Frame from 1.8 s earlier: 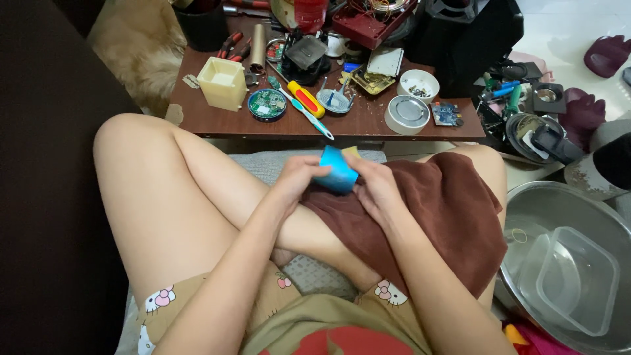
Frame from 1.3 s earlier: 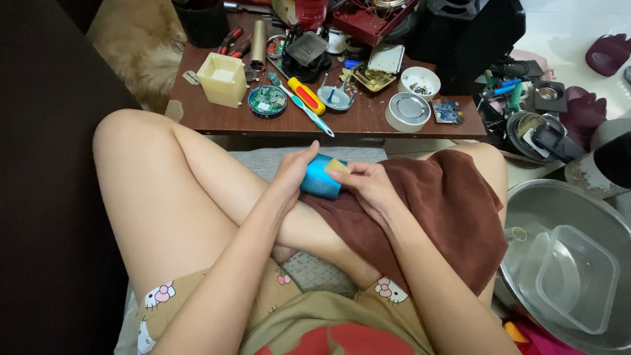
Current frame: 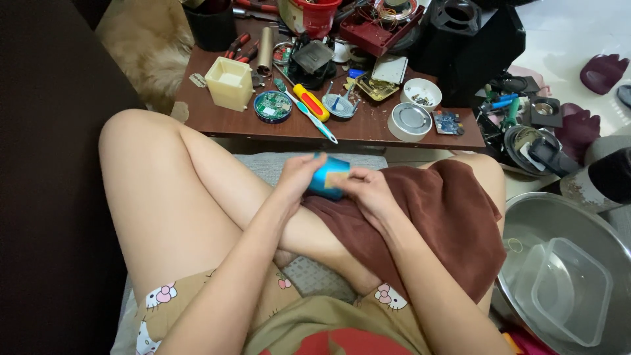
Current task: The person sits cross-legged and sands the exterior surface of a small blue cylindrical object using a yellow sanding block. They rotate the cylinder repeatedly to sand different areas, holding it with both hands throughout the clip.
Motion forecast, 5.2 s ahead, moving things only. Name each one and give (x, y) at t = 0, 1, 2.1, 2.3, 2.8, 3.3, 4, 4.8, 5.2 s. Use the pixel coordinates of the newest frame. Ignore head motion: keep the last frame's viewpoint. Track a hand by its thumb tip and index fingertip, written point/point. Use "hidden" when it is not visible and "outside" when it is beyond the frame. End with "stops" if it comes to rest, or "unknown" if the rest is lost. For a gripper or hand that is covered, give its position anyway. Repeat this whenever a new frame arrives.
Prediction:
blue metal cylinder: (329, 177) (330, 177) (330, 181) (328, 171) (333, 176) (332, 176) (337, 174) (337, 171) (342, 176)
small yellow sandpaper piece: (335, 180) (336, 180) (347, 167) (342, 181) (346, 172) (350, 171) (344, 172) (350, 170) (350, 161)
left hand: (325, 155)/(331, 164) (328, 158)/(332, 165) (327, 151)/(329, 168) (314, 145)/(322, 160) (326, 154)/(331, 162) (323, 154)/(328, 160) (328, 161)/(335, 166) (328, 158)/(335, 165) (338, 168)/(342, 175)
right hand: (338, 180)/(336, 178) (338, 180)/(334, 176) (348, 167)/(342, 170) (341, 181)/(336, 172) (346, 172)/(340, 168) (349, 169)/(339, 172) (345, 172)/(338, 168) (351, 167)/(341, 165) (354, 162)/(343, 167)

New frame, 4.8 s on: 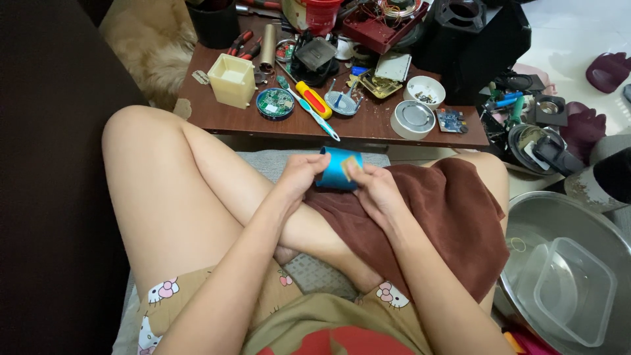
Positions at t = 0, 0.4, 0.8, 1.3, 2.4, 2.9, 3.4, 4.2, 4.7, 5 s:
blue metal cylinder: (338, 169) (344, 173) (344, 173) (336, 167) (340, 170) (339, 170) (337, 173) (344, 168) (350, 176) (341, 174)
small yellow sandpaper piece: (351, 168) (351, 159) (349, 159) (344, 177) (356, 161) (357, 160) (358, 159) (356, 165) (372, 162) (348, 173)
left hand: (329, 156)/(337, 163) (339, 166)/(343, 173) (340, 166)/(344, 172) (322, 150)/(333, 156) (333, 159)/(339, 165) (332, 157)/(339, 165) (339, 165)/(338, 167) (339, 166)/(339, 168) (342, 183)/(343, 176) (332, 159)/(336, 162)
right hand: (352, 165)/(342, 163) (355, 159)/(344, 165) (350, 162)/(342, 164) (344, 175)/(338, 166) (351, 162)/(342, 163) (354, 161)/(343, 163) (356, 157)/(342, 166) (351, 167)/(347, 158) (368, 155)/(351, 161) (344, 173)/(341, 165)

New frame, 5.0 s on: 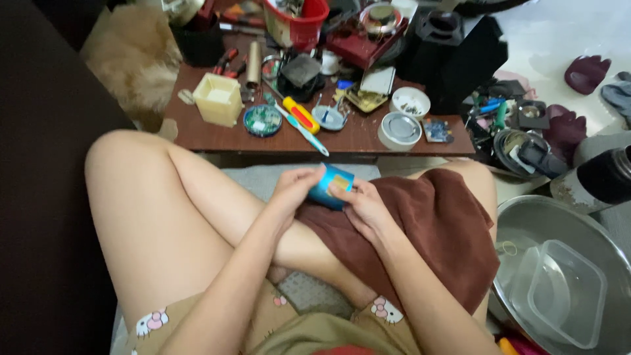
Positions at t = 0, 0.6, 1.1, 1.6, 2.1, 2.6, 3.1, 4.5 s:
small yellow sandpaper piece: (338, 185) (352, 174) (329, 193) (332, 189) (349, 172) (344, 177) (338, 188) (341, 185)
left hand: (322, 172)/(326, 174) (330, 185)/(330, 182) (321, 170)/(325, 177) (322, 174)/(325, 178) (327, 180)/(330, 178) (321, 174)/(323, 175) (324, 175)/(327, 177) (318, 174)/(322, 174)
right hand: (335, 186)/(331, 178) (347, 171)/(336, 175) (326, 198)/(324, 188) (331, 190)/(328, 184) (347, 175)/(345, 180) (340, 176)/(333, 177) (334, 188)/(331, 179) (336, 183)/(330, 182)

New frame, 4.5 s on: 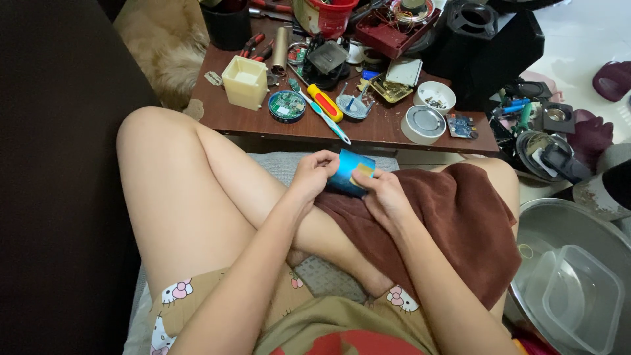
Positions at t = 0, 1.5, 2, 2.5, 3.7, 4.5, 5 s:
blue metal cylinder: (351, 174) (349, 174) (344, 173) (358, 176) (352, 181) (350, 186) (350, 187)
left hand: (339, 162)/(342, 163) (344, 159)/(341, 165) (334, 151)/(335, 160) (351, 167)/(349, 169) (348, 157)/(346, 166) (348, 151)/(361, 175) (349, 154)/(359, 175)
right hand: (357, 172)/(351, 170) (358, 170)/(351, 171) (352, 180)/(350, 175) (380, 156)/(366, 158) (362, 165)/(353, 166) (358, 163)/(347, 171) (357, 165)/(346, 174)

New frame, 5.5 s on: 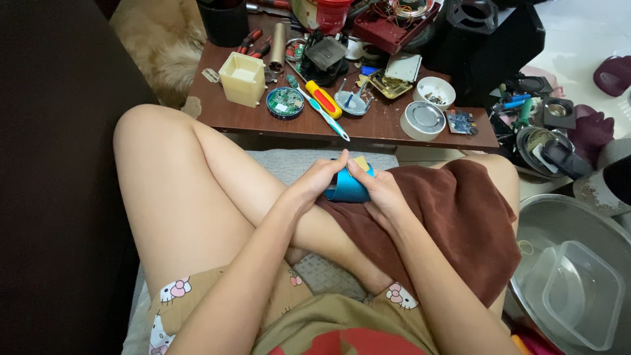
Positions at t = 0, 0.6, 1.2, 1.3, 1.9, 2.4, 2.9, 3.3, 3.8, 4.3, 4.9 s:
small yellow sandpaper piece: (359, 165) (342, 188) (356, 168) (357, 168) (344, 182) (350, 179) (350, 175) (346, 184) (348, 181) (376, 160) (376, 163)
left hand: (346, 151)/(357, 174) (341, 148)/(349, 173) (342, 149)/(347, 173) (343, 150)/(348, 173) (341, 149)/(343, 175) (335, 146)/(342, 168) (338, 148)/(346, 170) (335, 146)/(343, 169) (337, 148)/(343, 169) (355, 165)/(358, 179) (351, 162)/(357, 178)
right hand: (354, 163)/(344, 172) (338, 192)/(338, 178) (351, 165)/(341, 172) (351, 164)/(340, 173) (342, 185)/(340, 175) (345, 178)/(342, 175) (345, 176)/(343, 176) (340, 187)/(340, 177) (342, 182)/(342, 177) (377, 151)/(360, 158) (371, 155)/(356, 163)

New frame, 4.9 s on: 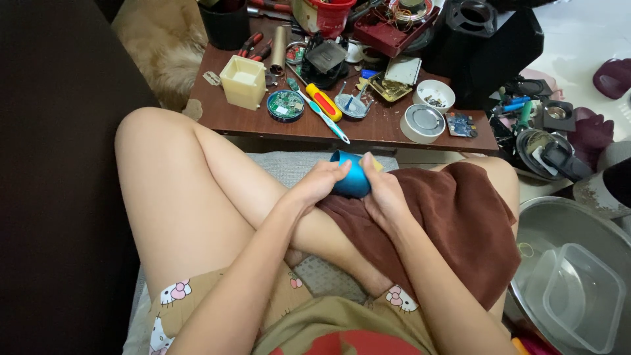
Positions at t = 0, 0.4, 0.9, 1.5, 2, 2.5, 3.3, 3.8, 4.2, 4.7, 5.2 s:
blue metal cylinder: (351, 175) (349, 171) (349, 173) (347, 168) (333, 158) (336, 159) (332, 170) stops
small yellow sandpaper piece: (376, 165) (353, 181) (361, 171) (365, 165) (340, 151) (337, 149) (331, 156) (337, 156) (344, 156) (340, 158) (338, 157)
left hand: (351, 164)/(357, 180) (343, 156)/(353, 172) (343, 155)/(354, 170) (358, 183)/(363, 169) (336, 176)/(345, 152) (340, 176)/(346, 158) (340, 176)/(342, 166) (344, 177)/(346, 169) (347, 180)/(344, 171) (346, 177)/(344, 168) (339, 179)/(340, 171)
right hand: (370, 157)/(355, 165) (347, 181)/(346, 174) (356, 168)/(346, 169) (361, 167)/(365, 166) (338, 173)/(337, 155) (337, 176)/(333, 151) (339, 178)/(330, 159) (343, 173)/(338, 157) (349, 171)/(344, 157) (344, 174)/(340, 162) (340, 175)/(338, 160)

